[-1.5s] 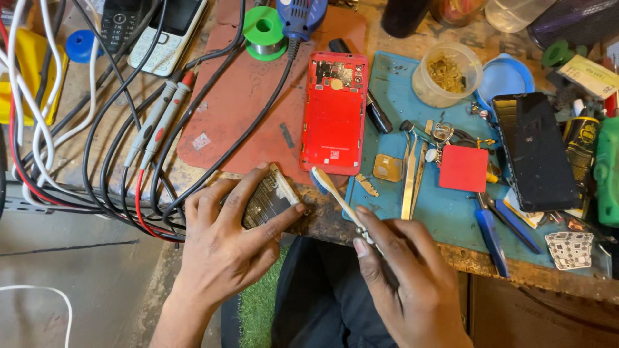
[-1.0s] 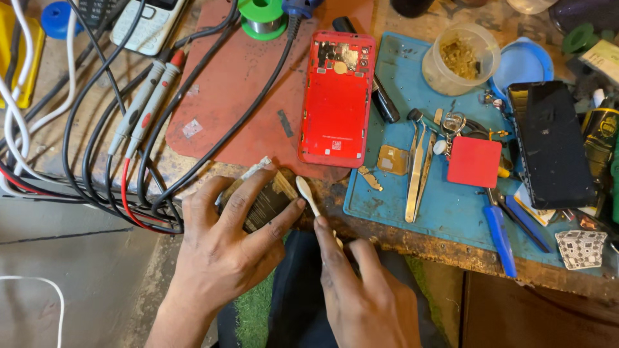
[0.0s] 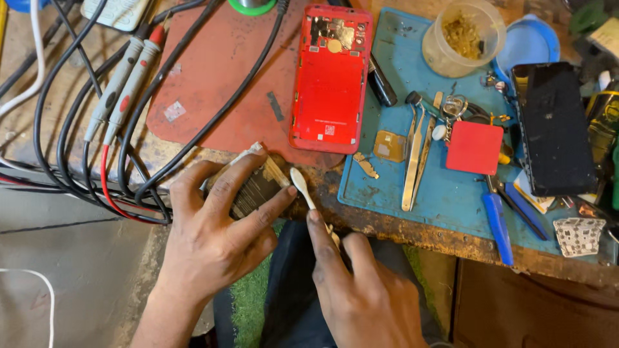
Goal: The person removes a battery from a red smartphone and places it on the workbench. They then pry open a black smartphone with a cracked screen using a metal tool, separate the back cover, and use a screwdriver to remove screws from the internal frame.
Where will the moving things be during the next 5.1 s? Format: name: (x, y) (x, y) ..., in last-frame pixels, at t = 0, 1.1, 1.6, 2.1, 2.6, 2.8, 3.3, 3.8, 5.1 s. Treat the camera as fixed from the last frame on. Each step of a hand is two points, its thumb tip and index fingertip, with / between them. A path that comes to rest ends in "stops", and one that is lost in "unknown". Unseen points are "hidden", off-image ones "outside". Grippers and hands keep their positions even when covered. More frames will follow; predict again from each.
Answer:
white toothbrush: (322, 220) (543, 158) (535, 149) stops
curved metal tweezers: (412, 163) (412, 163) (425, 151) (389, 195) (351, 194) (350, 194) (348, 194) (347, 198) (343, 198)
left hand: (264, 230)/(289, 193) (264, 235)/(294, 197) (265, 227)/(291, 192) (276, 233)/(304, 199) (257, 233)/(286, 203) (258, 232)/(284, 203) (258, 231)/(283, 200) stops
right hand: (331, 283)/(322, 233) (532, 207)/(559, 192) (424, 163)/(444, 157) (395, 215)/(400, 184) (357, 210)/(354, 184) (356, 211)/(351, 185) (352, 208)/(348, 184) (356, 216)/(346, 190) (355, 220)/(340, 194)

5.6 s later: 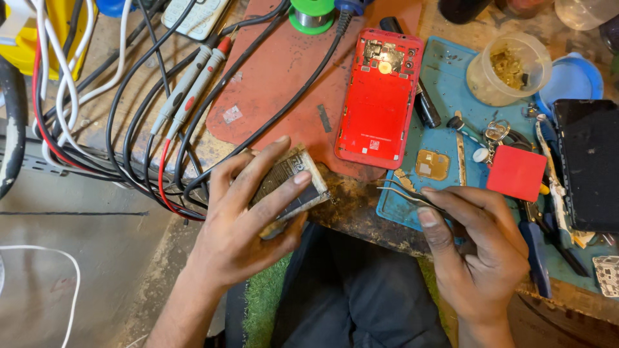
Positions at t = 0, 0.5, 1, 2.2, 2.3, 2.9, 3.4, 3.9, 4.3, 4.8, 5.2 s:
phone battery: (288, 190) hidden hidden (329, 203) (326, 200) (377, 129) (385, 118) (365, 101) (362, 94) (361, 97) (360, 100)
curved metal tweezers: (421, 199) (429, 197) (434, 201) (461, 198) (454, 215) (475, 220) (477, 213) (470, 204) (498, 199) outside outside
red phone back cover: (379, 99) (379, 99) (379, 99) (379, 99) (379, 99) (379, 99) (383, 98) (373, 87) (372, 80) (374, 82) (374, 84)
right hand: (422, 210)/(434, 191) (427, 211)/(441, 190) (429, 214)/(442, 192) (441, 230)/(452, 212) (418, 230)/(432, 214) (403, 235)/(437, 210) (404, 232)/(437, 206) (400, 231)/(431, 202) (421, 220)/(473, 182) (566, 198)/outside (563, 209)/outside

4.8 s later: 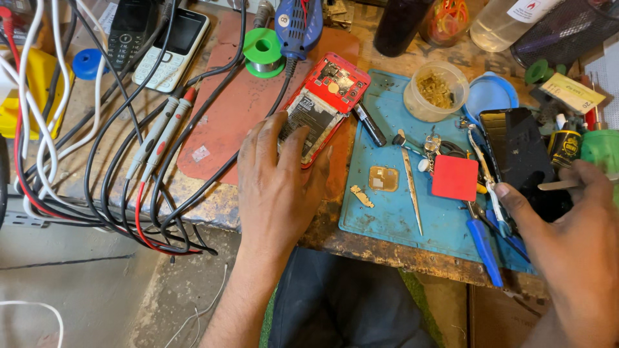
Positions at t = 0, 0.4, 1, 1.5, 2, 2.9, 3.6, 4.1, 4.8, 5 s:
curved metal tweezers: (575, 183) (581, 186) (618, 192) (440, 235) (442, 247) (551, 226) (510, 176) stops
black smartphone with cracked screen: (522, 159) (525, 165) (562, 163) (360, 194) (326, 199) (288, 172) (276, 179) stops
left hand: (325, 155)/(300, 127) (322, 157)/(300, 134) (318, 160)/(299, 139) (295, 177)/(348, 146) (254, 167)/(342, 154) (219, 130)/(314, 134) (204, 142)/(294, 133) (199, 146)/(289, 137) (199, 146)/(293, 137) (199, 149)/(294, 139)
right hand: (503, 191)/(582, 166) (501, 200)/(582, 167) (533, 190)/outside (358, 270)/(443, 200) (394, 254)/(424, 232) (535, 213)/(533, 202) (522, 178)/(550, 175) (325, 285)/(337, 275) (375, 255)/(385, 246) (402, 232)/(415, 222)

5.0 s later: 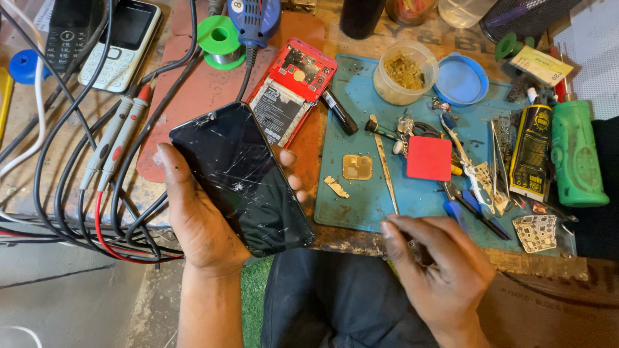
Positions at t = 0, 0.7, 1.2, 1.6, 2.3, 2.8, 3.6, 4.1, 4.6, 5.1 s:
black smartphone with cracked screen: (242, 179) (243, 182) (247, 190) (247, 196) (217, 179) (242, 190) (273, 214) (269, 217) (270, 212) (273, 213)
flat metal pry tool: (385, 167) (389, 170) (383, 167) (376, 169) (379, 169) (468, 171) (370, 214) (400, 237) (394, 239) (394, 185)
left hand: (153, 153)/(262, 134) (156, 156)/(258, 144) (161, 169)/(266, 143) (162, 175)/(268, 148) (134, 152)/(205, 131) (156, 159)/(268, 141) (191, 183)/(311, 175) (183, 186)/(309, 177) (191, 192)/(308, 175) (192, 181)/(316, 178)
right hand: (387, 226)/(399, 214) (408, 219)/(415, 181) (401, 214)/(422, 155) (404, 210)/(429, 144) (408, 213)/(425, 159) (467, 217)/(471, 196) (374, 192)/(394, 192) (372, 220)/(384, 194) (357, 209)/(377, 180) (370, 190)/(413, 177)

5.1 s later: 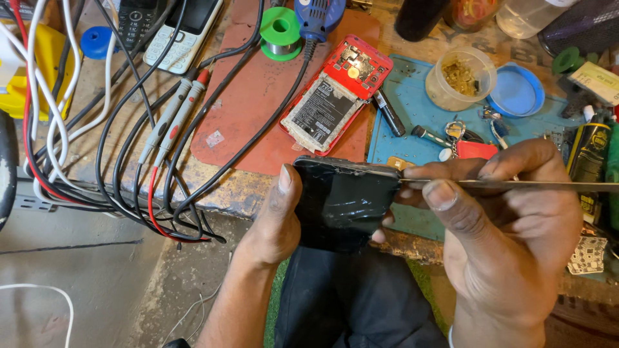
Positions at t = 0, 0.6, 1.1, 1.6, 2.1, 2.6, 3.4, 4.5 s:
black smartphone with cracked screen: (343, 204) (360, 180) (371, 194) (396, 188) (390, 184) (384, 180) (398, 183) (397, 192)
flat metal pry tool: (508, 185) (517, 227) (513, 196) (524, 240) (512, 250) (498, 261) (520, 214) (511, 159)
left hand: (282, 164)/(378, 175) (365, 188)/(368, 173) (380, 192)/(365, 169) (403, 195)/(396, 160) (408, 192)/(390, 160) (412, 192)/(377, 163) (422, 194)/(395, 155) (402, 202)/(392, 161)
right hand: (449, 191)/(493, 182) (443, 199)/(509, 210) (445, 195)/(512, 193) (456, 191)/(471, 162) (462, 220)/(483, 198) (443, 217)/(454, 187) (460, 206)/(500, 183) (461, 182)/(499, 153)

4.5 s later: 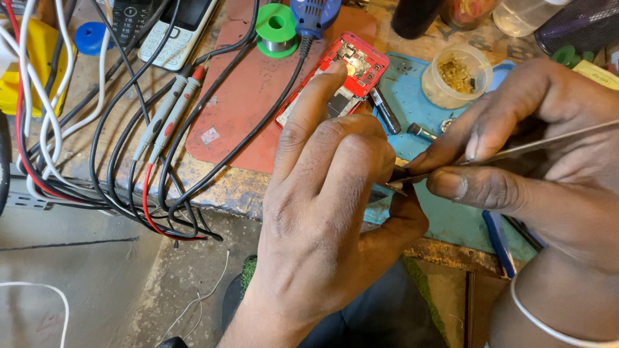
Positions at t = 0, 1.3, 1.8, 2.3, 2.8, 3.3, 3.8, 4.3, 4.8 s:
black smartphone with cracked screen: (389, 188) (371, 174) (363, 197) (357, 198) (349, 200) (352, 194) (355, 189) (352, 192) (363, 187)
flat metal pry tool: (503, 155) (502, 201) (485, 256) (476, 261) (457, 267) (452, 269) (421, 269) (466, 190) (488, 138)
left hand: (395, 198)/(384, 156) (398, 195)/(359, 126) (399, 220)/(352, 160) (395, 223)/(344, 169) (392, 225)/(335, 170) (390, 221)/(332, 171) (370, 200)/(332, 170) (381, 220)/(334, 167) (385, 197)/(356, 153)
right hand: (453, 178)/(491, 149) (449, 189)/(496, 205) (410, 220)/(444, 228) (394, 237)/(403, 233) (402, 232)/(422, 243) (473, 283)/(443, 270) (425, 277)/(406, 248) (406, 199)/(423, 176) (420, 172)/(434, 152)

